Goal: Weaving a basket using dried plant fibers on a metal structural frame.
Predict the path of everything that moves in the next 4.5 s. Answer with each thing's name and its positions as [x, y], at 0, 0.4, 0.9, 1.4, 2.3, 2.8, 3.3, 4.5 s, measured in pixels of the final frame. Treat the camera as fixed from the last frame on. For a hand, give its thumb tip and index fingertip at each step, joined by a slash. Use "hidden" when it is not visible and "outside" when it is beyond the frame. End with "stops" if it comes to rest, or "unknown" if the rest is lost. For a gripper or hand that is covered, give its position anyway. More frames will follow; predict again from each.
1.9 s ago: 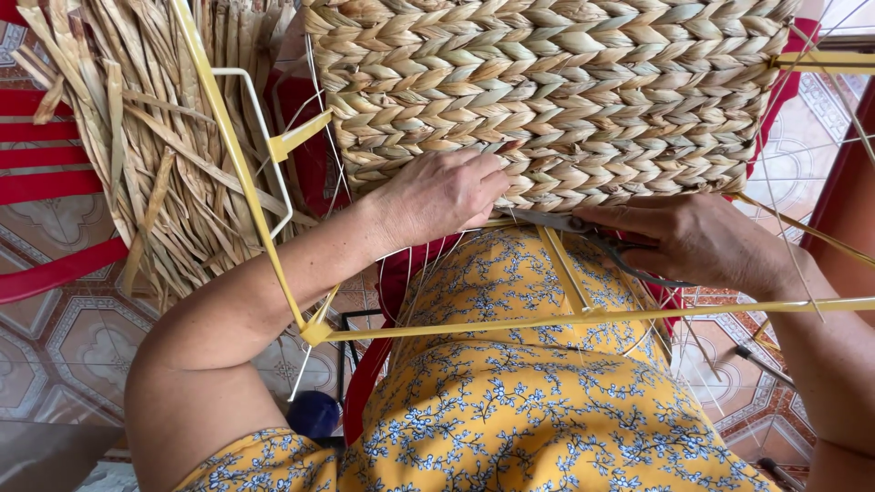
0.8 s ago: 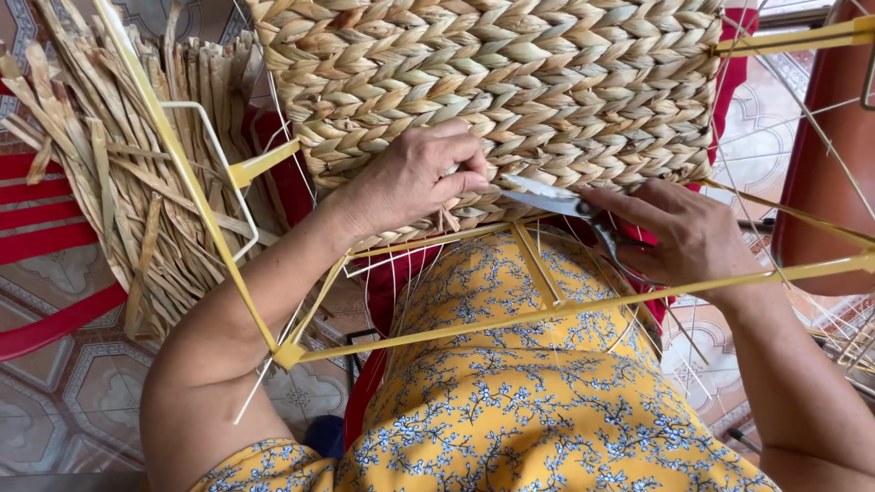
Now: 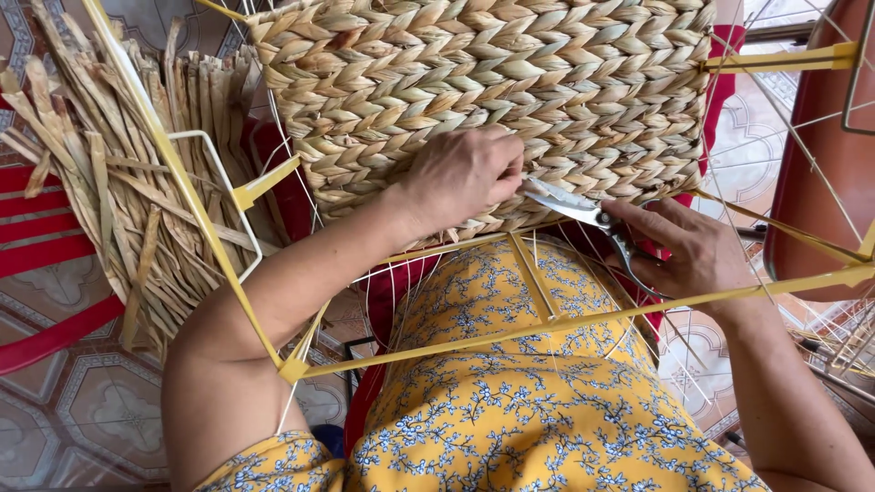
black-handled scissors: [602, 219] [601, 215] [578, 225] [585, 223] [619, 215] [605, 210] [582, 223] [586, 171]
left hand: [516, 179]/[504, 173] [488, 178]/[477, 176] [494, 161]/[481, 159] [495, 179]/[489, 173] [536, 173]/[530, 159] [528, 148]/[516, 144] [497, 190]/[489, 176] [501, 114]/[491, 115]
right hand: [627, 259]/[609, 201] [625, 254]/[600, 196] [605, 264]/[580, 209] [611, 265]/[591, 208] [635, 260]/[622, 204] [624, 246]/[609, 196] [605, 260]/[584, 206] [594, 216]/[588, 157]

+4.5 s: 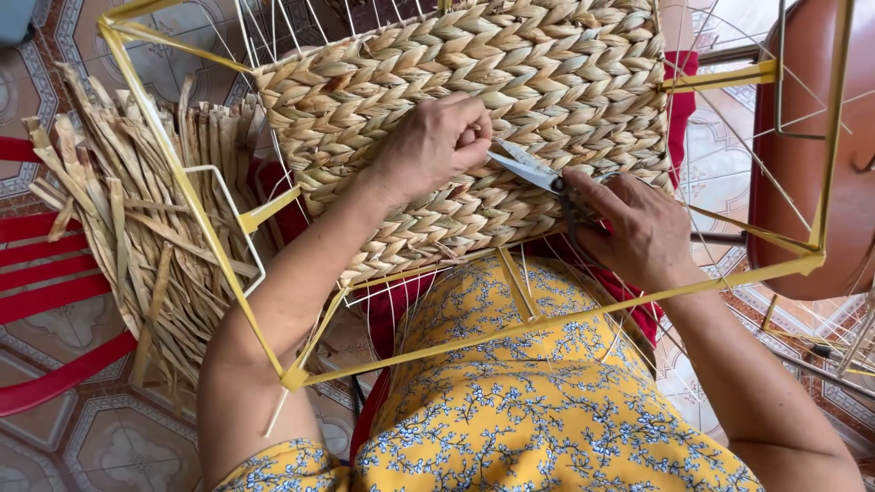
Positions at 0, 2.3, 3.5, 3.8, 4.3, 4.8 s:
yellow metal basket frame with woven base: [468, 137] outside outside outside [473, 43] [493, 99]
black-handled scissors: [559, 186] outside stops
left hand: [486, 137]/[476, 138] [11, 314]/outside outside outside outside [239, 0]/outside

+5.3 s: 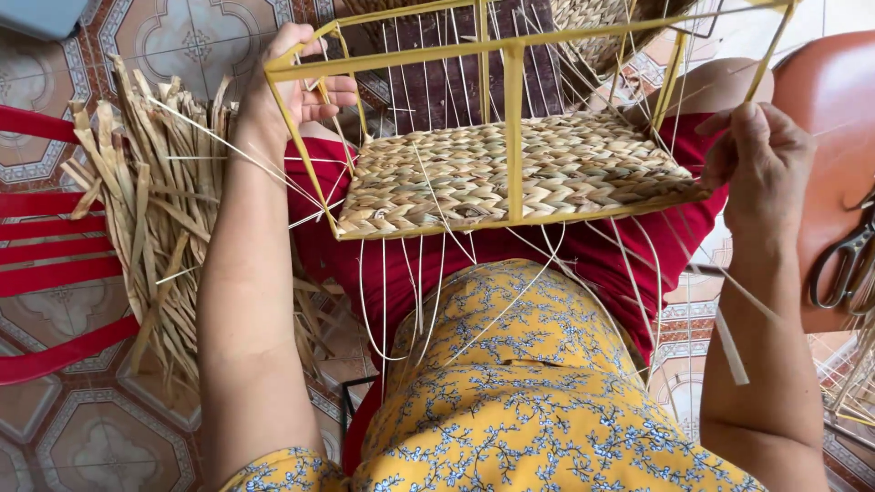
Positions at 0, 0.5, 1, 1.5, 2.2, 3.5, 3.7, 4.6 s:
yellow metal basket frame with woven base: [513, 164] [509, 147] [507, 127] [502, 114] [647, 120] outside outside [555, 154]
left hand: [304, 23]/[326, 44] [297, 24]/[321, 52] [307, 24]/[326, 56] [305, 28]/[329, 62] outside unknown
right hand: [753, 103]/[713, 137] [747, 32]/[708, 75] outside/[715, 37] outside/[706, 15] outside outside outside [827, 118]/[853, 70]

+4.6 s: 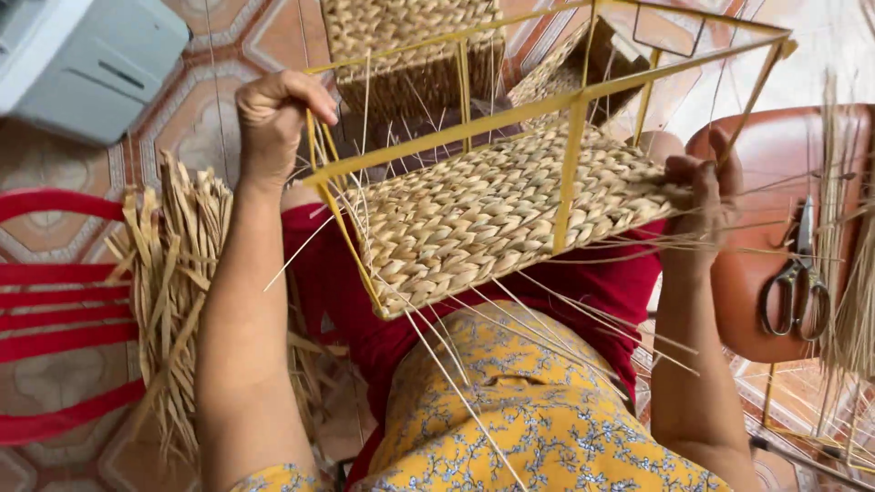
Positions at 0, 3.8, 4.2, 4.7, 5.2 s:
yellow metal basket frame with woven base: [506, 198] [251, 121] [292, 114] [444, 137] [472, 176]
small dark wooden stool: [417, 144] [470, 173] [457, 183] [463, 202] [418, 173]
left hand: [313, 100]/[322, 110] outside outside/[19, 166] [187, 169]/[221, 180] [272, 215]/[293, 224]
right hand: [706, 165]/[715, 132] [481, 259]/[461, 226] [492, 250]/[466, 239] [501, 223]/[504, 192] [592, 184]/[604, 156]

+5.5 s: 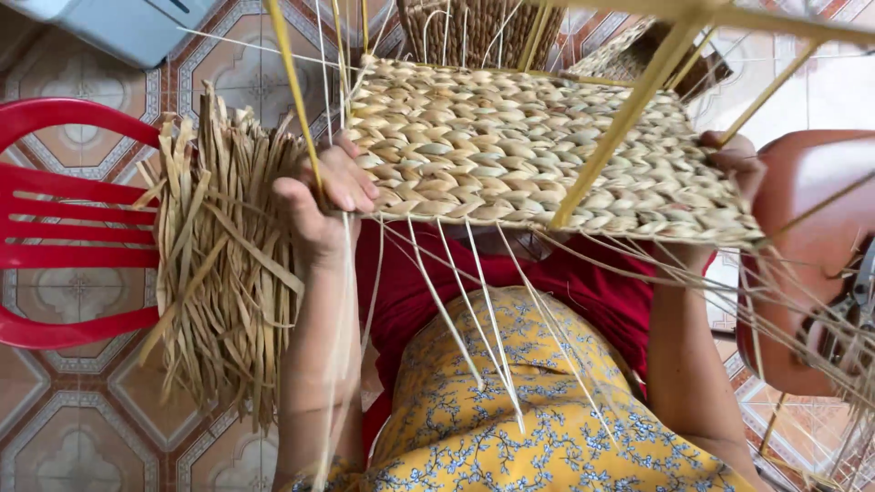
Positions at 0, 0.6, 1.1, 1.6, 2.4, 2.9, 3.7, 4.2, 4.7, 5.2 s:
yellow metal basket frame with woven base: [540, 144] [531, 153] [530, 139] [522, 127] [531, 124] [538, 133] stops
left hand: [279, 193]/[340, 208] [357, 154]/[377, 172] [372, 181]/[377, 151] [373, 172]/[382, 168] [356, 168]/[337, 150] [416, 169]/[413, 158] [416, 171]/[410, 158] [428, 198]/[425, 184] [432, 189]/[432, 186] [439, 191]/[436, 192]
right hand: [697, 180]/[718, 158] [634, 192]/[682, 151] [656, 219]/[667, 197] [398, 206]/[390, 175] [388, 142]/[399, 144] [430, 170]/[440, 141] [434, 166]/[435, 140] [433, 187]/[437, 177] [434, 200]/[441, 190] [435, 202]/[443, 192]

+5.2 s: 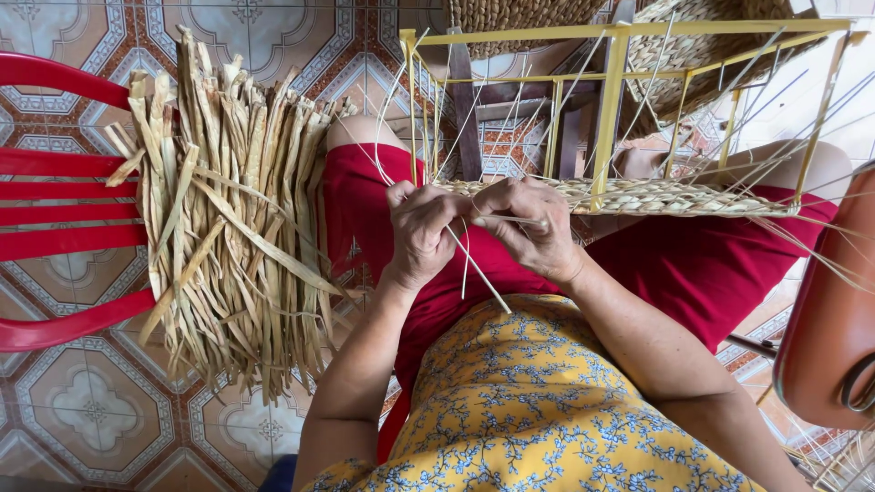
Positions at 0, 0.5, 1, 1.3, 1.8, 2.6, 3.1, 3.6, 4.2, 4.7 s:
left hand: [475, 204]/[473, 207] [475, 206]/[470, 207] [468, 185]/[440, 120] [477, 171]/[457, 129] [490, 201]/[481, 180] [529, 191]/[521, 176] [518, 207]/[524, 202] [525, 187]/[520, 180] [510, 123]/[514, 129] [533, 209]/[504, 178]
right hand: [472, 222]/[483, 212] [477, 207]/[483, 200] [479, 163]/[487, 123] [510, 180]/[529, 149] [510, 145]/[529, 111] [532, 172]/[556, 155] [534, 213]/[543, 208] [529, 151]/[549, 126] [585, 217]/[594, 193] [557, 159]/[575, 140]

